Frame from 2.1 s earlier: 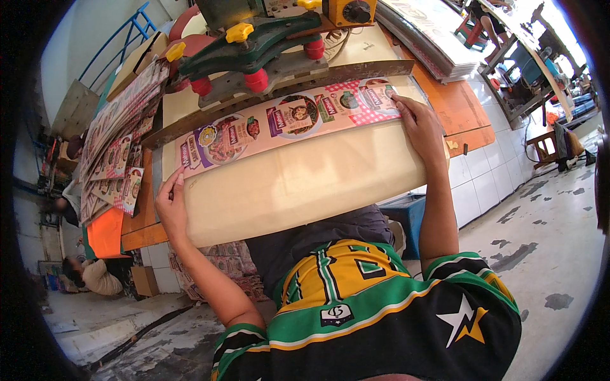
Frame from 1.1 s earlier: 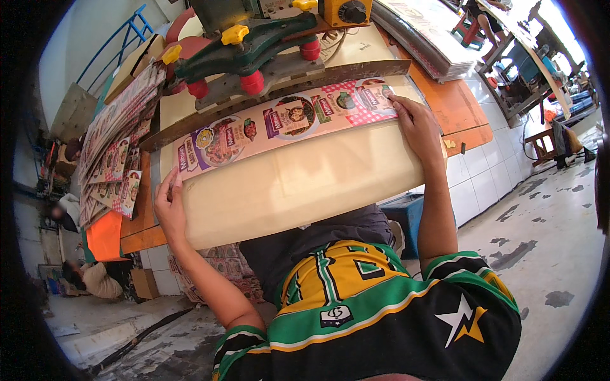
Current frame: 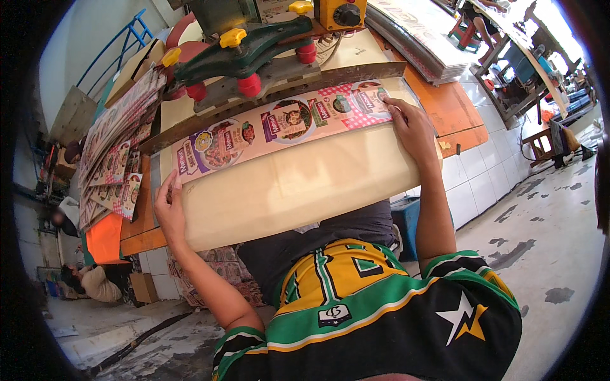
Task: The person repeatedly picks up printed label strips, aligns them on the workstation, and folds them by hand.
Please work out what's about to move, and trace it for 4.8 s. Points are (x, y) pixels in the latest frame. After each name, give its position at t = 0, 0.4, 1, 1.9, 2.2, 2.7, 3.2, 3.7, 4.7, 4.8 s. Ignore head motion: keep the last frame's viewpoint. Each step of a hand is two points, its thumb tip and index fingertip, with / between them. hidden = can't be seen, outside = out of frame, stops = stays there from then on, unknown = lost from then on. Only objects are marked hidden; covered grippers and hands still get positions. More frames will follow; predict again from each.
pink printed label strip: (278, 124) (278, 124) (279, 123) (281, 123) (278, 125) (280, 123) (279, 123) (281, 126) (277, 142) (277, 142)
left hand: (177, 183)/(173, 171) (178, 183)/(173, 171) (177, 183)/(174, 171) (178, 176)/(176, 166) (178, 162)/(179, 154) (176, 160)/(176, 153) (176, 160)/(175, 153) (176, 161)/(176, 158) (162, 200)/(146, 191) (162, 200)/(146, 190)
right hand: (393, 109)/(390, 101) (393, 109)/(389, 100) (394, 108)/(390, 100) (396, 104)/(391, 96) (386, 93)/(380, 88) (386, 93)/(380, 87) (390, 91)/(382, 86) (395, 93)/(383, 87) (432, 91)/(414, 78) (432, 91)/(414, 78)

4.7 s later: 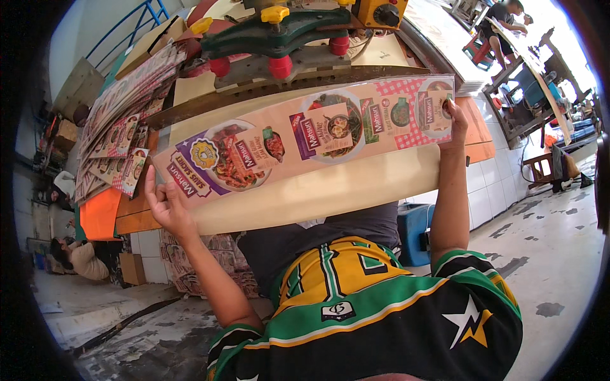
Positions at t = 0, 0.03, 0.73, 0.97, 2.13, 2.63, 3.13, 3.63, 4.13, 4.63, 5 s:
pink printed label strip: (300, 133) (301, 133) (311, 175) (302, 189) (322, 210) stops
left hand: (169, 180)/(152, 168) (169, 180)/(152, 168) (171, 237)/(168, 224) (193, 246)/(191, 242) (304, 195)/(296, 192) (299, 189)/(291, 191) (299, 189)/(292, 192) (300, 189)/(292, 191) (302, 186)/(294, 190) stops
right hand: (451, 104)/(434, 89) (451, 104)/(434, 89) (444, 117)/(427, 107) (420, 114)/(407, 112) (410, 123)/(400, 128) (409, 125)/(400, 128) (408, 126)/(400, 129) (408, 127)/(398, 129) (409, 127)/(400, 130) stops

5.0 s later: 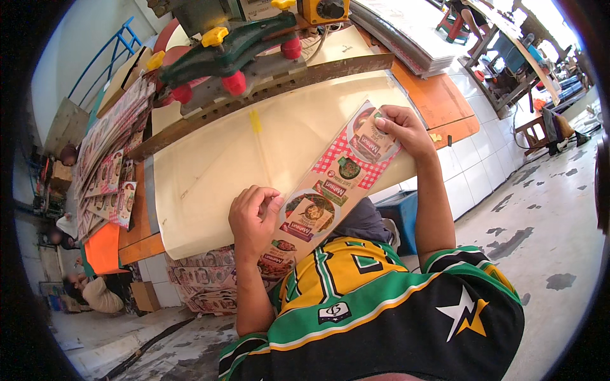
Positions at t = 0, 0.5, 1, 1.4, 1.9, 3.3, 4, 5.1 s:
pink printed label strip: (304, 219) (304, 219) (306, 219) (306, 220) (306, 220) (302, 234) (301, 238) (294, 240)
left hand: (280, 197)/(274, 198) (286, 200)/(279, 201) (285, 200)/(276, 203) (284, 199)/(276, 204) (284, 197)/(275, 203) (306, 143)/(301, 134) (300, 143)/(295, 139) (301, 151)/(297, 156)
right hand: (378, 121)/(373, 128) (377, 121)/(374, 127) (378, 121)/(373, 126) (378, 121)/(373, 126) (378, 121)/(373, 127) (346, 163)/(354, 160) (333, 176)/(339, 166) (327, 186)/(325, 174)

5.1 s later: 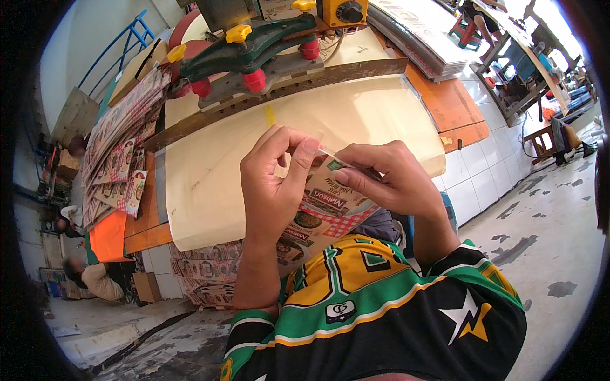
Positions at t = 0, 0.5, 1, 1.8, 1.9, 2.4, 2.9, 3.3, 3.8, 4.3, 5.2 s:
pink printed label strip: (305, 230) (288, 233) (290, 233) (269, 235) (274, 229) (422, 150) (404, 123) (370, 129) (364, 130) (360, 133) (360, 136)
left hand: (316, 142)/(311, 147) (261, 148)/(272, 162) (243, 153)/(258, 169) (187, 170)/(202, 181) (179, 179)/(194, 187) (109, 264)/(115, 270) (112, 241)/(114, 235) (167, 199)/(160, 182) (236, 178)/(224, 160) (225, 180)/(223, 183) (237, 173)/(231, 170)
right hand: (340, 177)/(338, 166) (310, 191)/(320, 185) (302, 199)/(315, 195) (333, 197)/(341, 190) (346, 187)/(357, 185) (522, 91)/(510, 81) (499, 90)/(490, 82) (467, 89)/(458, 84) (463, 90)/(454, 84) stops

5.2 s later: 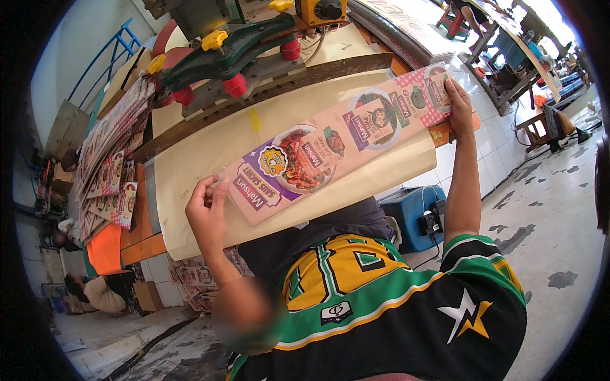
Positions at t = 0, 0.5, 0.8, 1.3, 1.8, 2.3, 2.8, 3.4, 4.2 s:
pink printed label strip: (348, 134) (351, 146) (352, 147) (345, 142) (352, 142) (352, 142) (355, 141) (352, 143) (328, 186)
left hand: (224, 182)/(219, 179) (213, 171)/(220, 183) (187, 178)/(199, 196) (168, 197)/(184, 203) (122, 294)/(140, 292) (207, 271)/(214, 270) (264, 261)/(264, 266) (263, 265)/(260, 269) (267, 273)/(265, 264)
right hand: (449, 81)/(438, 78) (443, 79)/(432, 78) (447, 81)/(435, 80) (447, 84)/(436, 83) (449, 83)/(438, 79) (444, 80)/(434, 78) (449, 84)/(439, 81) (447, 84)/(437, 84) (456, 95)/(441, 90)

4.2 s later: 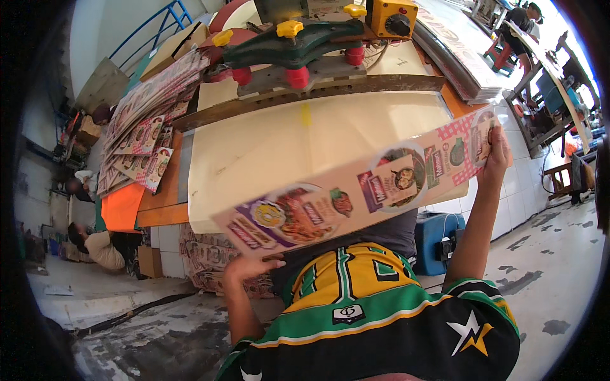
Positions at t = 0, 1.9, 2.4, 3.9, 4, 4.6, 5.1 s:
pink printed label strip: (362, 192) (144, 96) (151, 89) hidden hidden hidden hidden
left hand: (283, 263)/(283, 255) (136, 106)/(138, 106) (144, 93)/(144, 89) (262, 191)/(266, 183) stops
right hand: (497, 130)/(484, 123) (454, 132)/(448, 141) (455, 137)/(450, 143) (472, 83)/(483, 79) (473, 83)/(483, 82) (479, 82)/(483, 80) (478, 83)/(483, 83)

